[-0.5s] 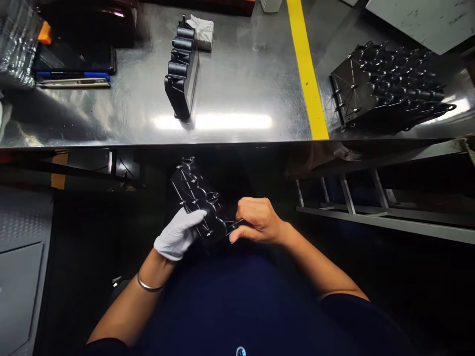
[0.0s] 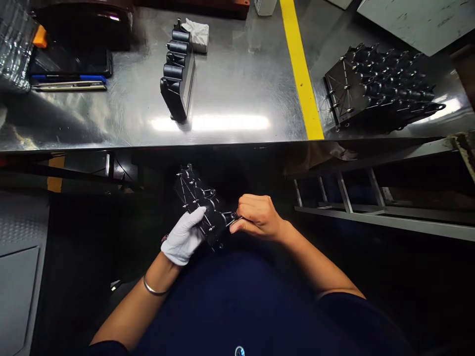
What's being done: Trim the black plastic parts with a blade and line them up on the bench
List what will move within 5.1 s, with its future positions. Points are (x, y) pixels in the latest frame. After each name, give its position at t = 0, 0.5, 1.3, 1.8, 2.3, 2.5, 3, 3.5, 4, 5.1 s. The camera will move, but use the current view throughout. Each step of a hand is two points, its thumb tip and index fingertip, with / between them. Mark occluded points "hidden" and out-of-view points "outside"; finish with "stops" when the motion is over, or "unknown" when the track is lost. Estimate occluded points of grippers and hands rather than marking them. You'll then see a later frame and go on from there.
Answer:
black plastic molded part: (202, 206) (212, 196) (197, 200) (205, 210) (199, 206) (203, 210) (209, 216) (220, 226) (194, 203) (198, 205)
slim trimming knife: (237, 218) (269, 193) (255, 188) (237, 224) (237, 206) (230, 198) (236, 203) (247, 218) (227, 197) (232, 203)
left hand: (205, 207)/(208, 202) (200, 214)/(196, 205) (198, 203)/(198, 193) (210, 226)/(216, 209) (205, 211)/(205, 204) (200, 211)/(206, 198) (203, 214)/(207, 205) (212, 218)/(219, 212) (195, 207)/(200, 191) (197, 208)/(204, 192)
right hand: (230, 229)/(247, 225) (243, 204)/(244, 184) (242, 183)/(245, 187) (229, 251)/(244, 229) (224, 219)/(242, 211) (232, 200)/(234, 204) (230, 207)/(241, 207) (246, 228)/(255, 231) (228, 200)/(223, 204) (232, 207)/(227, 208)

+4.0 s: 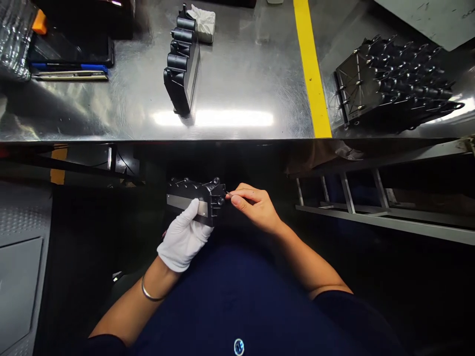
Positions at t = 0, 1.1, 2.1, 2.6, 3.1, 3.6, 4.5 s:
black plastic molded part: (196, 200) (200, 202) (196, 204) (172, 201) (178, 201) (184, 200) (202, 202)
slim trimming knife: (230, 195) (234, 201) (246, 191) (229, 209) (232, 197) (232, 200) (241, 211)
left hand: (197, 204)/(202, 188) (198, 205)/(206, 189) (204, 210)/(197, 207) (200, 214)/(197, 210) (201, 209)/(193, 197) (207, 205)/(205, 197) (215, 205)/(218, 199)
right hand: (231, 198)/(225, 201) (235, 205)/(230, 205) (243, 190)/(236, 195) (228, 209)/(228, 221) (232, 197)/(229, 197) (231, 200)/(232, 208) (234, 218)/(243, 218)

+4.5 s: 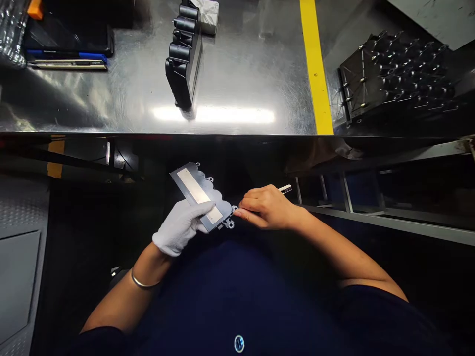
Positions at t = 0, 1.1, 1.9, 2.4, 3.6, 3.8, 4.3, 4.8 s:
black plastic molded part: (203, 197) (202, 194) (217, 220) (217, 229) stops
slim trimming knife: (241, 207) (247, 209) (241, 182) (232, 209) (234, 214) (234, 212) (232, 211) (238, 195)
left hand: (215, 201)/(218, 194) (209, 196)/(216, 194) (216, 198)/(215, 203) (223, 206)/(221, 214) (220, 207)/(219, 215) stops
right hand: (234, 213)/(243, 214) (239, 225)/(240, 212) (240, 189)/(230, 189) (234, 214)/(227, 213) (239, 217)/(224, 206) (238, 216)/(224, 207) (237, 215)/(224, 210) (241, 200)/(231, 200)

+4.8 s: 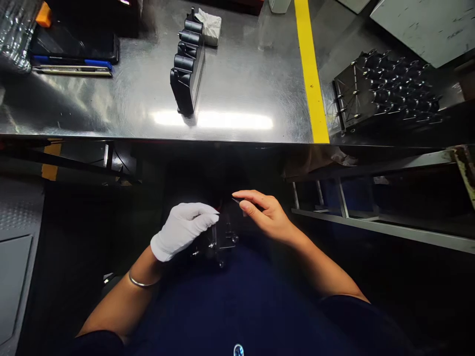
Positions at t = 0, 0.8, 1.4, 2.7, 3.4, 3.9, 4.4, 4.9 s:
black plastic molded part: (215, 235) (217, 229) (216, 228) (216, 220) (208, 215) (207, 214) (211, 214) (219, 213)
slim trimming knife: (238, 201) (233, 215) (233, 216) (236, 209) (235, 197) (230, 201) (232, 205) (240, 217)
left hand: (217, 215)/(218, 219) (214, 208)/(215, 214) (210, 205)/(211, 210) (211, 195)/(211, 205) (212, 182)/(209, 202) (209, 182)/(210, 201) (207, 184)/(207, 200) (209, 191)/(207, 199)
right hand: (241, 206)/(231, 205) (233, 215)/(234, 225) (236, 215)/(235, 226) (224, 227)/(236, 217) (242, 198)/(239, 205) (233, 200)/(233, 207) (235, 207)/(235, 216) (234, 240)/(245, 228)

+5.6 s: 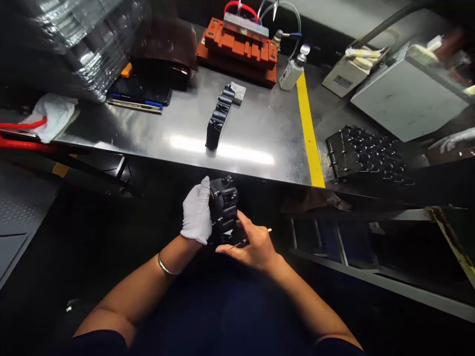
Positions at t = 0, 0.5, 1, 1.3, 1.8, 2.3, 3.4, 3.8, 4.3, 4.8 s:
black plastic molded part: (224, 211) (218, 114) (206, 110) stops
black plastic molded part: (220, 116) (239, 123) (223, 110) stops
black plastic molded part: (341, 154) (341, 154) (347, 153) (334, 157) (237, 193) (230, 201) (229, 198) stops
slim trimming knife: (245, 240) (292, 217) (327, 199) (344, 191) (271, 187) (255, 171) (252, 187) stops
left hand: (211, 180)/(214, 194) (217, 130)/(210, 119) (204, 126)/(192, 115) (206, 138)/(196, 127) (241, 193)/(240, 179) (230, 204)/(228, 186) (230, 199)/(226, 183) stops
right hand: (223, 244)/(235, 215) (236, 118)/(244, 116) (348, 149)/(358, 143) (335, 164)/(340, 165) (266, 188)/(262, 186) (254, 171)/(256, 177) (252, 186)/(255, 191) (253, 184)/(256, 191) (253, 186)/(254, 192) (252, 189)/(253, 197)

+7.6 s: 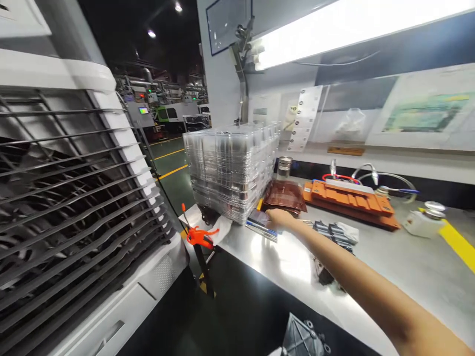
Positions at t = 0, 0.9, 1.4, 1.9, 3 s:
black plastic molded part: hidden (303, 332) (272, 331) outside (340, 311)
slim trimming knife: hidden hidden (357, 306) (364, 348) hidden
right hand: (267, 231)/(264, 221) (342, 355)/outside (346, 299)/(344, 289) outside/(350, 349) unknown

